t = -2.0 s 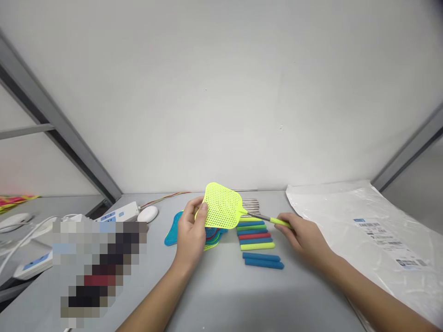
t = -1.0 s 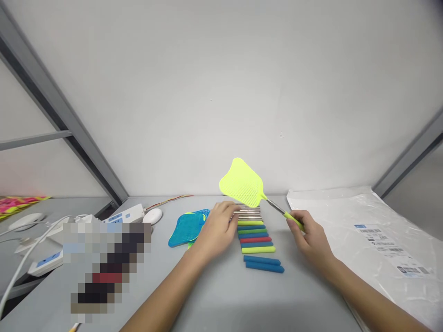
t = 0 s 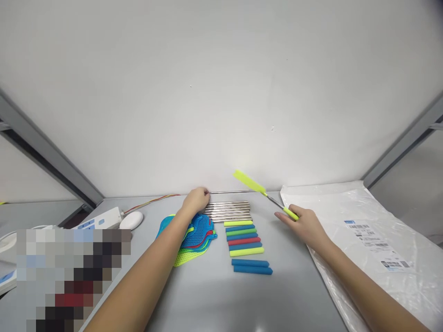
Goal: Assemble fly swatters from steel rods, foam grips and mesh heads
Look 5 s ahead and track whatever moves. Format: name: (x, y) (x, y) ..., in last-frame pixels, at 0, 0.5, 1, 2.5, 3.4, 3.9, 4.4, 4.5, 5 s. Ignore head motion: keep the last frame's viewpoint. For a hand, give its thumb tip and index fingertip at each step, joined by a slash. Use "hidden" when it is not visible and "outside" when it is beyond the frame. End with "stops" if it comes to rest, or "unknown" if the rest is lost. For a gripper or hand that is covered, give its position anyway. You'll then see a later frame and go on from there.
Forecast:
lime green fly swatter: (265, 194) (244, 177) (244, 174) (281, 235) (281, 227) stops
left hand: (208, 195)/(210, 196) (209, 195)/(211, 196) (212, 192)/(212, 196) (244, 224)/(237, 207) (243, 230)/(233, 209) (237, 247)/(235, 223) (229, 250)/(229, 229) (222, 244)/(222, 227) (203, 198)/(204, 202)
right hand: (279, 213)/(294, 223) (252, 195)/(253, 202) (249, 193)/(248, 199) (297, 261)/(295, 253) (290, 225)/(293, 216) (282, 227)/(289, 238) (241, 203)/(241, 202) (231, 199)/(232, 198) (245, 197)/(247, 201)

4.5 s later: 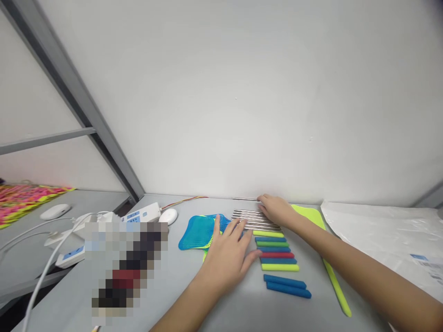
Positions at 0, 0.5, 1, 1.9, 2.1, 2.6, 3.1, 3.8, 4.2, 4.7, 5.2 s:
telescopic steel rod: (249, 198) (255, 201) (256, 200) (276, 232) (280, 227) (294, 236) (299, 232) (317, 218) (308, 233) (298, 247) (299, 261)
blue foam grip: (289, 290) (289, 290) (289, 290) (289, 290) (289, 290) (289, 288) (275, 277) (243, 286) (260, 290) (265, 297) (271, 295)
left hand: (259, 251)/(256, 233) (233, 201)/(233, 205) (239, 201)/(239, 200) (257, 265)/(266, 243) (259, 270)/(271, 249) (277, 295)/(278, 288) (268, 277)/(271, 270) (252, 245)/(258, 269) (271, 267)/(278, 287) (280, 286)/(286, 294) (285, 293)/(291, 302)
right hand: (261, 205)/(261, 204) (275, 205)/(276, 210) (270, 202)/(272, 203) (299, 238)/(293, 236) (302, 235)/(297, 238) (296, 239)/(309, 247) (299, 236)/(312, 249) (315, 229)/(309, 236) (308, 230)/(300, 239) (298, 249)/(291, 259) (290, 288)/(279, 281)

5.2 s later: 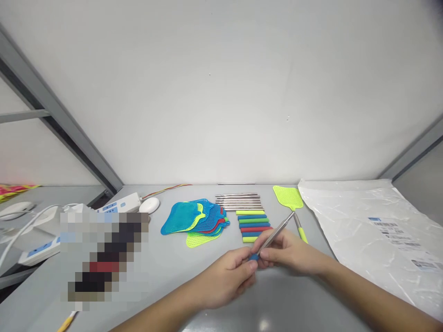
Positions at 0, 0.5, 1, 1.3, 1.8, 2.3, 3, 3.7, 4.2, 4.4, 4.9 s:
telescopic steel rod: (275, 233) (270, 230) (269, 234) (266, 229) (253, 256) (254, 259) (254, 262) (269, 233) (274, 225) stops
blue foam grip: (248, 264) (243, 261) (243, 260) (231, 252) (213, 253) (223, 258) (225, 260) (244, 243) (253, 240) (256, 242) (256, 246)
left hand: (258, 260)/(265, 267) (254, 256)/(261, 264) (253, 256)/(260, 265) (229, 221)/(249, 232) (191, 198)/(223, 212) (200, 206)/(234, 227) (204, 209)/(236, 231) (242, 246)/(239, 257) (243, 253)/(228, 267) (245, 258)/(230, 271) (247, 267)/(236, 274)
right hand: (263, 255)/(255, 251) (278, 213)/(276, 217) (273, 223)/(278, 229) (273, 223)/(278, 226) (263, 262)/(257, 263) (261, 265)/(264, 275) (257, 266)/(261, 277) (269, 233)/(270, 237) (276, 219)/(278, 225) (277, 217)/(279, 222) (278, 217)/(283, 223)

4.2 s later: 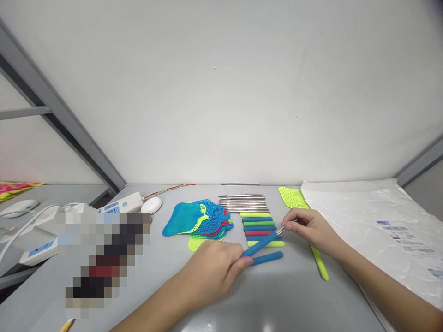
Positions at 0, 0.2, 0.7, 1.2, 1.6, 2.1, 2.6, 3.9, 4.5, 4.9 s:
telescopic steel rod: (282, 230) (284, 230) (285, 230) (288, 234) (278, 246) (263, 251) (237, 239) (252, 240) (259, 245) (269, 252)
blue foam grip: (260, 245) (263, 248) (263, 252) (266, 257) (258, 277) (242, 294) (229, 310) (229, 288) (236, 278) (251, 290)
blue mesh swatter head: (183, 219) (183, 219) (183, 219) (183, 219) (183, 219) (183, 219) (183, 221) (300, 195) (298, 213) (296, 212)
left hand: (249, 259)/(233, 272) (251, 265)/(235, 278) (253, 274)/(242, 281) (254, 280)/(240, 287) (268, 279)/(270, 287) (258, 263)/(264, 286) (236, 239)/(241, 256) (248, 243)/(257, 258) (257, 249)/(262, 264) (267, 259)/(273, 276)
right hand: (283, 223)/(285, 229) (284, 221)/(286, 226) (285, 220)/(291, 227) (287, 220)/(294, 229) (274, 239)/(282, 245) (215, 205)/(224, 211) (181, 225)/(196, 205) (316, 198)/(314, 197) (311, 203)/(306, 204) (312, 204)/(311, 207)

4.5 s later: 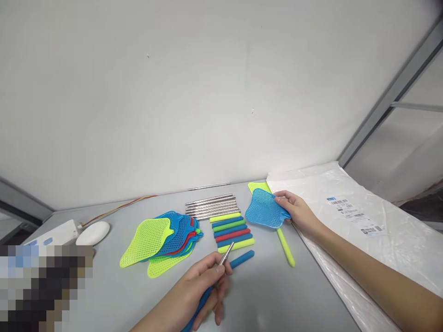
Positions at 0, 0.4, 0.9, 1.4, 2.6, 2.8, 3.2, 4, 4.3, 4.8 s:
telescopic steel rod: (226, 255) (236, 261) (277, 242) (267, 239) (272, 242) (273, 243) (270, 248) (213, 235) (207, 247) (199, 256)
blue foam grip: (201, 304) (218, 314) (273, 313) (277, 298) (277, 303) (277, 303) (277, 309) (241, 259) (238, 260) (228, 270)
blue mesh swatter head: (265, 209) (263, 210) (260, 200) (260, 199) (265, 205) (265, 205) (265, 209) (164, 200) (151, 222) (148, 228)
left hand: (224, 261)/(231, 276) (235, 270)/(242, 287) (279, 251)/(283, 266) (275, 242)/(279, 255) (278, 247)/(281, 261) stops
right hand: (275, 198)/(272, 199) (275, 199)/(276, 202) (273, 202)/(271, 207) (273, 206)/(269, 204) (277, 211)/(274, 215) (278, 214)/(277, 218) (279, 219)/(276, 227) (236, 268)/(227, 261) (228, 268)/(217, 259) (216, 279)/(211, 271)

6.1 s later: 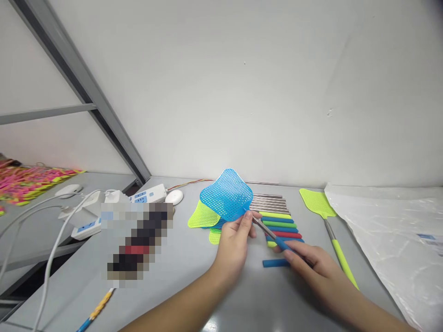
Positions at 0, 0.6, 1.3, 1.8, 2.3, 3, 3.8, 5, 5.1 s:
telescopic steel rod: (264, 229) (260, 224) (243, 216) (236, 214) (240, 216) (235, 207) (226, 200) (224, 221) (223, 222)
blue foam grip: (289, 251) (293, 250) (297, 249) (297, 243) (300, 239) (305, 233) (311, 227) (301, 232) (299, 232)
blue mesh swatter head: (227, 196) (216, 190) (187, 183) (166, 181) (170, 190) (158, 181) (131, 173) (101, 206) (104, 206)
left hand: (250, 212)/(261, 218) (241, 207)/(251, 213) (237, 203)/(250, 208) (229, 204)/(245, 213) (253, 215)/(262, 221) (237, 201)/(249, 209) (227, 193)/(237, 200) (272, 225)/(280, 223) (276, 229)/(284, 227)
right hand: (283, 253)/(270, 248) (284, 251)/(272, 247) (293, 252)/(280, 240) (298, 248)/(284, 237) (297, 240)/(287, 233) (307, 238)/(295, 229) (309, 231)/(300, 227) (303, 234)/(293, 230) (298, 237)/(289, 232)

